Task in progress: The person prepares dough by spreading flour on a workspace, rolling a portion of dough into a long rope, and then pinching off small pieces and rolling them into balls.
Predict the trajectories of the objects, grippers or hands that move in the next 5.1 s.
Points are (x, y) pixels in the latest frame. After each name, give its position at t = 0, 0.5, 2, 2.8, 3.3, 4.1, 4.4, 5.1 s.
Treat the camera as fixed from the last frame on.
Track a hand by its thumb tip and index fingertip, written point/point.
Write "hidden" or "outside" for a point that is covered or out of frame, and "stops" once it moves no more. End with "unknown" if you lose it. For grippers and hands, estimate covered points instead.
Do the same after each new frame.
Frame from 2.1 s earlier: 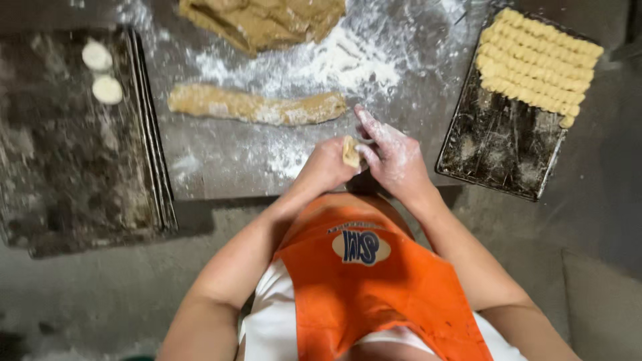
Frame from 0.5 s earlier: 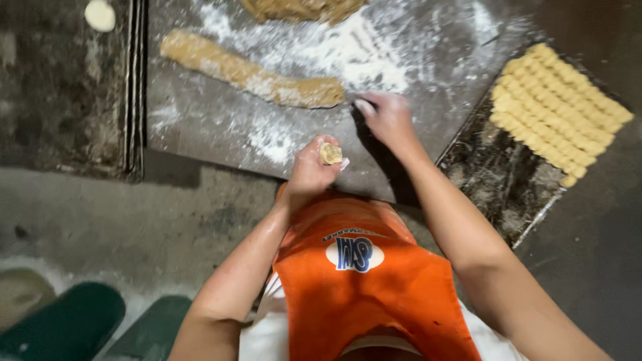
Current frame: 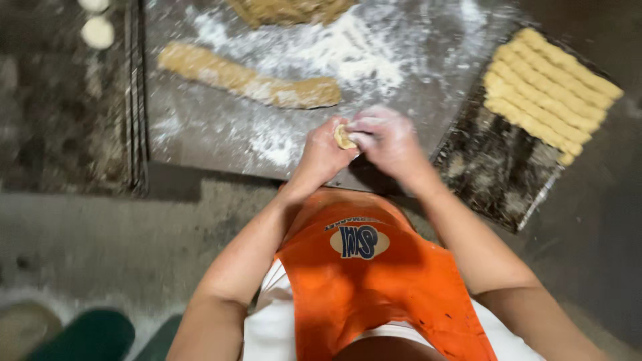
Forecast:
small pale dough ball: (344, 136) (397, 146) (337, 141) (207, 107) (103, 80) stops
small pale dough ball: (566, 158) (566, 158) hidden hidden hidden hidden (507, 141) hidden
left hand: (357, 143)/(349, 127) (408, 151)/(402, 132) (277, 175)/(279, 168) (83, 137)/(77, 124) (103, 28)/(95, 11) (377, 165)/(382, 142) (426, 163)/(433, 142) (351, 153)/(359, 137)
right hand: (359, 135)/(354, 125) (401, 164)/(407, 135) (338, 126)/(347, 99) (137, 134)/(123, 129) (411, 188)/(415, 173) (570, 183)/(577, 180) (467, 154)/(479, 143) (381, 100)/(424, 70)

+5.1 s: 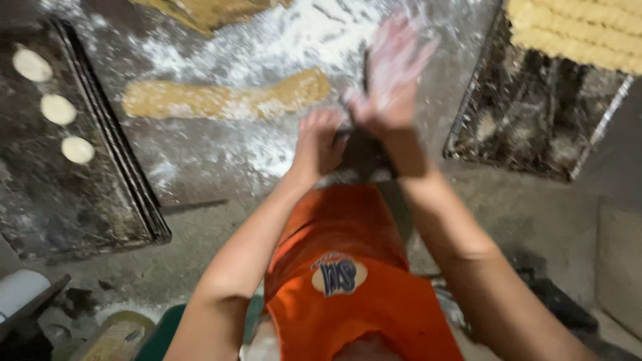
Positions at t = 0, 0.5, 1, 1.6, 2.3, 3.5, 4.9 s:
small pale dough ball: hidden hidden (366, 124) (379, 134) (332, 150) (314, 125) (363, 85)
left hand: (343, 141)/(346, 121) (323, 155)/(324, 143) (360, 123)/(359, 118) (393, 147)/(389, 133) (344, 165)/(332, 152) (305, 142)/(299, 124) (385, 99)/(377, 90)
right hand: (357, 76)/(400, 23) (339, 89)/(345, 49) (383, 77)/(378, 55) (377, 84)/(371, 71) (299, 81)/(293, 58) (304, 113)/(301, 98) (379, 145)/(371, 114)

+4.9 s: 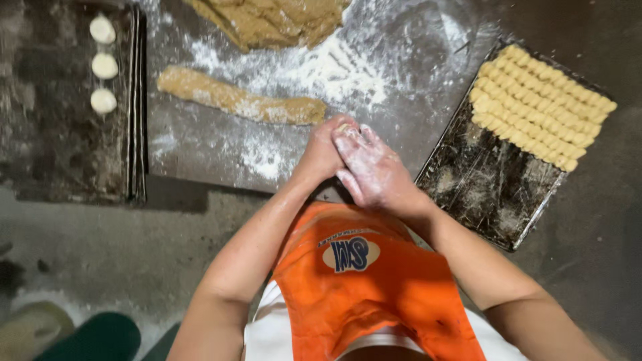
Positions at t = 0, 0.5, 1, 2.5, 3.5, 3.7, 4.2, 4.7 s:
small pale dough ball: (347, 131) (336, 152) (312, 157) hidden (131, 126) stops
left hand: (362, 140)/(357, 133) (354, 146)/(347, 151) (299, 156)/(303, 149) (72, 158)/(63, 146) (280, 83)/(277, 56) (336, 116)/(339, 95) (414, 166)/(423, 154) (408, 168)/(409, 147)
right hand: (351, 162)/(350, 131) (389, 119)/(379, 108) (310, 158)/(314, 151) (54, 138)/(36, 126) (365, 187)/(363, 155) (449, 178)/(458, 162) (523, 144)/(523, 139) (449, 138)/(467, 125)

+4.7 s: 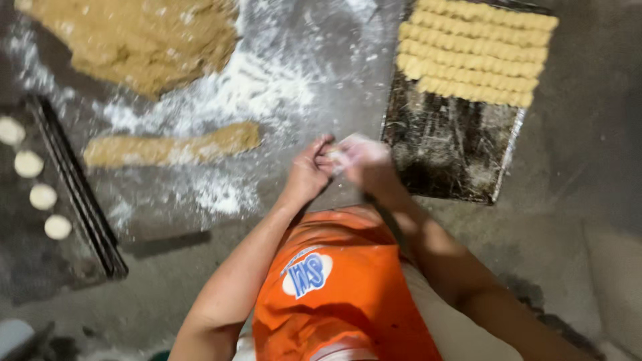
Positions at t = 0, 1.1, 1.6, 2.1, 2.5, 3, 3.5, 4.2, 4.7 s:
small pale dough ball: (334, 156) hidden hidden (277, 158) (257, 201) (214, 209) (202, 203) (180, 190) (179, 196)
left hand: (333, 168)/(329, 141) (218, 193)/(215, 177) (220, 190)/(220, 182) (270, 157)/(267, 148) (264, 187)/(258, 178) (230, 204)/(229, 196) (221, 210)/(214, 196) (220, 182)/(214, 176) (198, 196)/(180, 178)
right hand: (349, 134)/(363, 111) (249, 138)/(254, 98) (247, 135)/(251, 104) (282, 130)/(276, 120) (261, 183)/(254, 169) (218, 122)/(210, 107) (213, 137)/(205, 122) (174, 201)/(153, 186) (189, 139)/(187, 132)

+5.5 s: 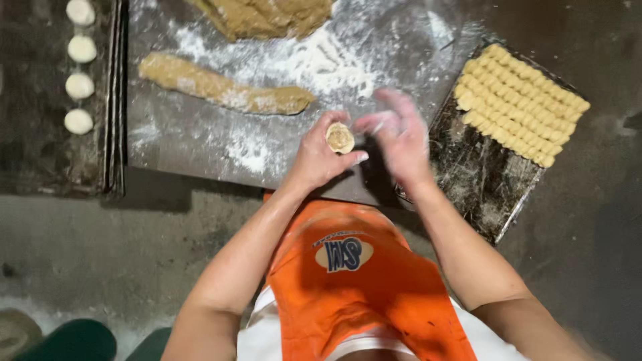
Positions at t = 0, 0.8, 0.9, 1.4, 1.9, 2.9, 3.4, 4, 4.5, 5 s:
small pale dough ball: (340, 137) (279, 138) (284, 140) (264, 140) (240, 139) (55, 161) stops
small pale dough ball: hidden hidden hidden hidden hidden hidden (481, 128) (352, 146) hidden hidden
left hand: (353, 142)/(343, 121) (268, 148)/(270, 135) (272, 142)/(277, 136) (223, 168)/(230, 152) (224, 190)/(224, 173) (258, 174)/(267, 164) (378, 191)/(390, 180) (347, 151)/(351, 139) (280, 172)/(284, 155) (295, 163)/(301, 152)
right hand: (366, 130)/(359, 110) (284, 144)/(285, 134) (284, 142)/(286, 135) (261, 110)/(250, 88) (231, 142)/(232, 129) (345, 159)/(350, 149) (472, 127)/(480, 126) (370, 103)/(402, 68) (313, 116)/(328, 85) (310, 119)/(324, 89)

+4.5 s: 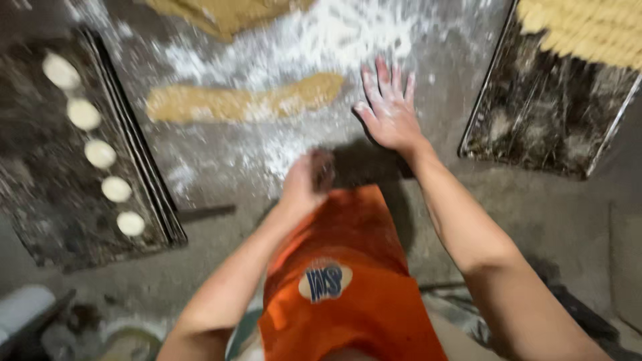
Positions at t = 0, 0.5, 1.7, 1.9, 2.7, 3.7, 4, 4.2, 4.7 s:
small pale dough ball: hidden hidden (302, 184) (282, 185) (293, 141) (299, 168) (282, 181) (314, 158) hidden
small brown dough lump: hidden hidden hidden hidden (348, 105) (300, 166) (280, 180) hidden hidden
left hand: (333, 175)/(333, 157) (348, 165)/(352, 151) (312, 172)/(302, 171) (286, 176)/(281, 173) (307, 152)/(300, 131) (311, 165)/(300, 154) (302, 171)/(280, 160) (334, 157)/(321, 147) (392, 144)/(376, 132)
right hand: (357, 105)/(368, 63) (355, 111)/(367, 73) (319, 36)/(314, 28) (304, 77)/(299, 59) (349, 117)/(346, 98) (319, 139)/(301, 116) (318, 122)/(289, 98) (330, 180)/(309, 155) (387, 197)/(371, 152)

